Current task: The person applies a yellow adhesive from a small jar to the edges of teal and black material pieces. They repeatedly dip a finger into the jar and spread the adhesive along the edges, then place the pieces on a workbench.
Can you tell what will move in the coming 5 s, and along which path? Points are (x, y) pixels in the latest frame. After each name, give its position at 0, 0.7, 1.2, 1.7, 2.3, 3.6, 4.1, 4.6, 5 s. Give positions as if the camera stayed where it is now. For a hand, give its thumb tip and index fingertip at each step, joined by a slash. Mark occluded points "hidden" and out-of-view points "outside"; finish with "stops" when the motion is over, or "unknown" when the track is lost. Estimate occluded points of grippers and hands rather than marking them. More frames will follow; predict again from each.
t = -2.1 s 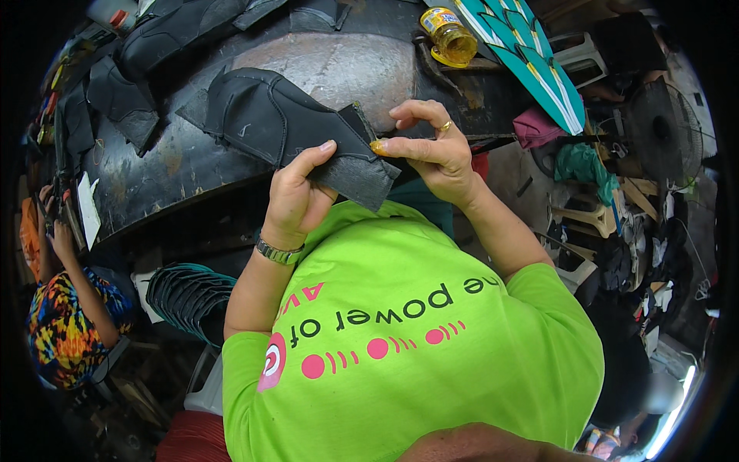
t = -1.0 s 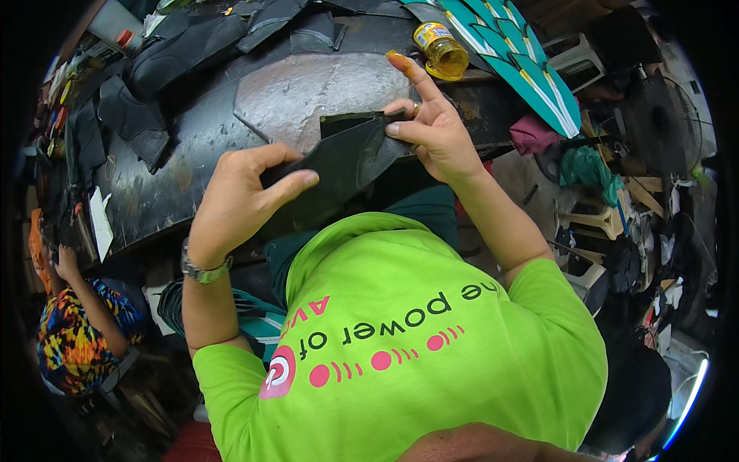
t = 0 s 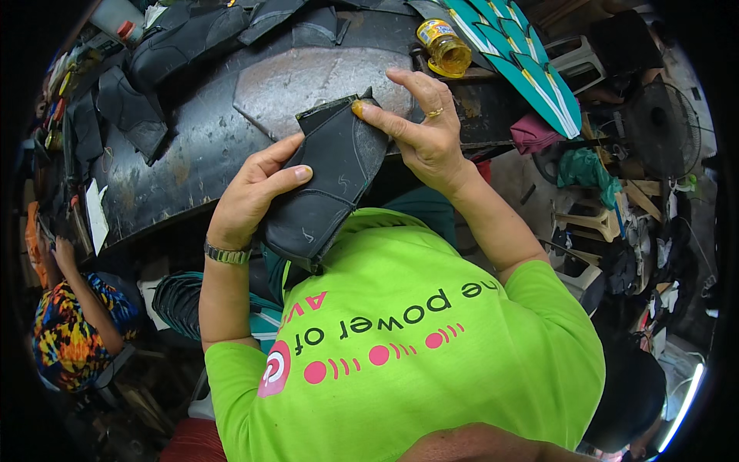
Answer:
black stitched shoe upper: (327, 179) (317, 179) (311, 172) (238, 144) (290, 142) (284, 128) stops
left hand: (308, 168)/(316, 138) (297, 164)/(304, 140) (286, 160)/(299, 138) (190, 126)/(198, 112) (305, 159)/(313, 150) (305, 140)/(330, 129) (303, 139)/(325, 125) stops
right hand: (394, 118)/(363, 109) (381, 136)/(346, 144) (376, 170)/(349, 183) (323, 192)/(317, 105) (457, 106)/(454, 80) (355, 130)/(332, 102) (360, 137)/(333, 118) (371, 155)/(345, 151) (376, 175)/(367, 178)

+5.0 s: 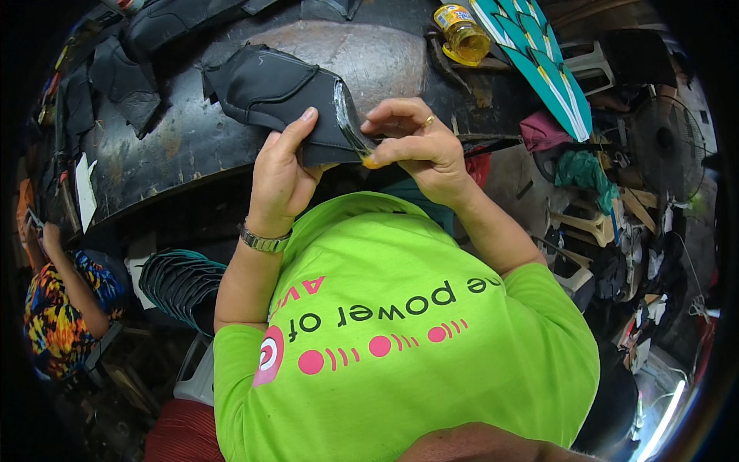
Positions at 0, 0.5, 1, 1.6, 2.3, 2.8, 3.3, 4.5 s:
black stitched shoe upper: (289, 102) (279, 95) (257, 106) (265, 92) (214, 100) (196, 100) (181, 58) outside
left hand: (302, 111)/(328, 107) (273, 99)/(297, 87) (302, 110)/(326, 107) (258, 125)/(261, 89) (211, 123)/(217, 93) (190, 122)/(198, 96) (176, 39)/(181, 31) (121, 81)/(88, 96)
right hand: (381, 158)/(372, 161) (386, 144)/(376, 131) (331, 118)/(366, 43) (325, 79)/outside (306, 74)/(275, 41) (303, 111)/(257, 99) (255, 135)/(276, 31) outside

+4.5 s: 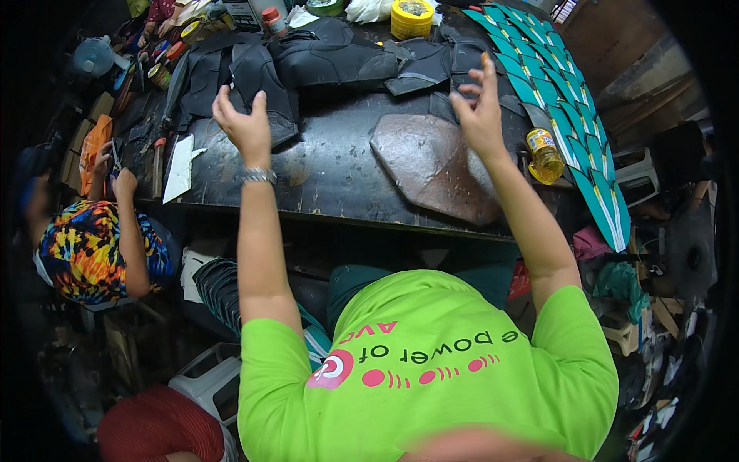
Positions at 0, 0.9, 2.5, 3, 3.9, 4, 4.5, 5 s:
black stitched shoe upper: (261, 90) (400, 192) (408, 197) (424, 204) (428, 216) (429, 217) (420, 212) (377, 150)
left hand: (261, 94)/(225, 87) (403, 199)/(416, 197) (411, 205)/(433, 203) (439, 270)/(448, 247) (411, 193)/(416, 185) (411, 192)/(416, 184) (399, 179)/(407, 177) (347, 135)/(359, 132)
right hand: (452, 98)/(483, 59) (534, 195)/(544, 167) (502, 220)/(512, 185) (487, 211)/(516, 149) (474, 197)/(460, 174) (474, 197)/(460, 176) (461, 212)/(444, 198) (453, 228)/(453, 202)

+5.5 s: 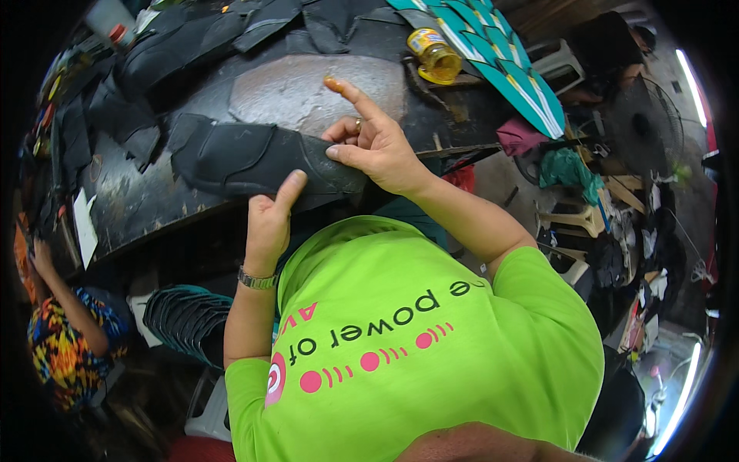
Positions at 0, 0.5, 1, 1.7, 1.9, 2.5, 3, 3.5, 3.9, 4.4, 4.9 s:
black stitched shoe upper: (266, 159) (267, 151) (269, 140) (265, 143) (263, 144) (262, 147) (243, 148) (257, 156) (250, 148) (277, 144) (286, 139)
left hand: (289, 176)/(297, 171) (285, 163)/(300, 156) (295, 151)/(302, 173) (278, 150)/(309, 136) (275, 149)/(305, 137) (270, 150)/(300, 145) (229, 158)/(243, 139) (233, 170)/(253, 150) (239, 156)/(252, 138) (270, 155)/(284, 143) (285, 142)/(307, 139)
right hand: (334, 153)/(333, 83) (445, 99)/(441, 71) (427, 121)/(406, 97) (331, 142)/(307, 116) (332, 146)/(305, 126) (348, 170)/(321, 172) (347, 178)/(347, 131) (326, 144)/(330, 80) (388, 129)/(384, 91) (434, 104)/(434, 73) (390, 150)/(366, 128)

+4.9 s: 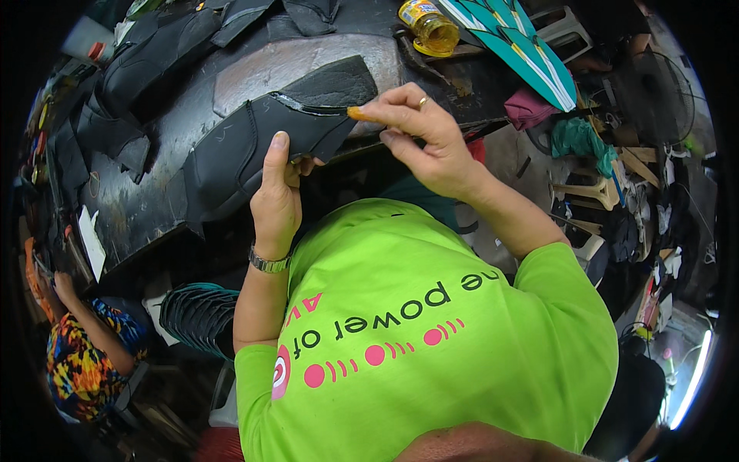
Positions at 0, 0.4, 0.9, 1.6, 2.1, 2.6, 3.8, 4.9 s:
black stitched shoe upper: (277, 133) (269, 143) (267, 144) (263, 141) (256, 146) (198, 177) outside outside
black stitched shoe upper: (113, 135) (113, 135) (113, 135) (113, 135) (113, 135) (113, 135) (112, 125) (169, 115)
left hand: (275, 137)/(299, 130) (275, 137)/(295, 126) (275, 136)/(295, 124) (278, 127)/(301, 111) (271, 130)/(292, 112) (327, 153)/(311, 110) (118, 121)/(95, 143) (218, 112)/(196, 81)
right hand: (390, 135)/(360, 114) (385, 139)/(357, 123) (378, 137)/(353, 109) (369, 144)/(343, 114) (366, 175)/(331, 162) (287, 199)/(204, 119) outside (433, 71)/(442, 35)

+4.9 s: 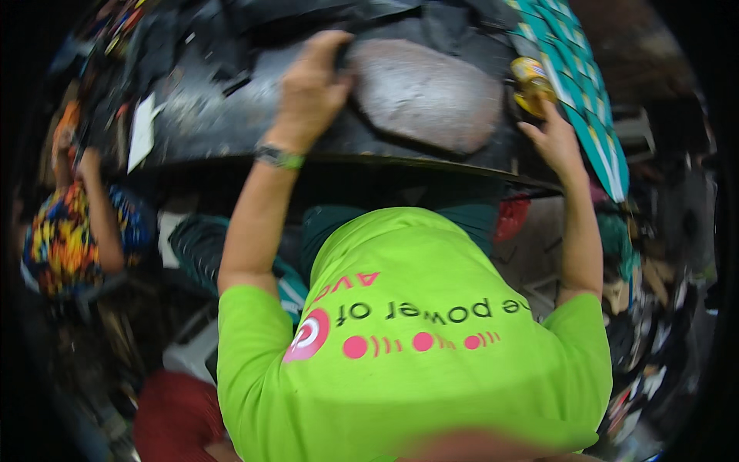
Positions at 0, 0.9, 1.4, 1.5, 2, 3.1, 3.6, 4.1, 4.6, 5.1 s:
black stitched shoe upper: (294, 52) (303, 88) (350, 121) (349, 121) (353, 124) (369, 108) stops
left hand: (335, 73)/(336, 36) (344, 88)/(338, 73) (380, 135)/(396, 127) (380, 135)/(395, 129) (378, 141)/(400, 137) (350, 120)/(375, 106) (357, 117)/(387, 101) (359, 111)/(387, 97) (368, 112)/(394, 103) (377, 114)/(394, 116)
right hand: (521, 126)/(538, 98) (504, 135)/(523, 83) (438, 126)/(450, 69) (446, 121)/(443, 78) (436, 117)/(411, 94) (451, 128)/(463, 73) (450, 123)/(451, 92) (448, 124)/(433, 102) (447, 132)/(420, 118) (428, 175)/(407, 169)

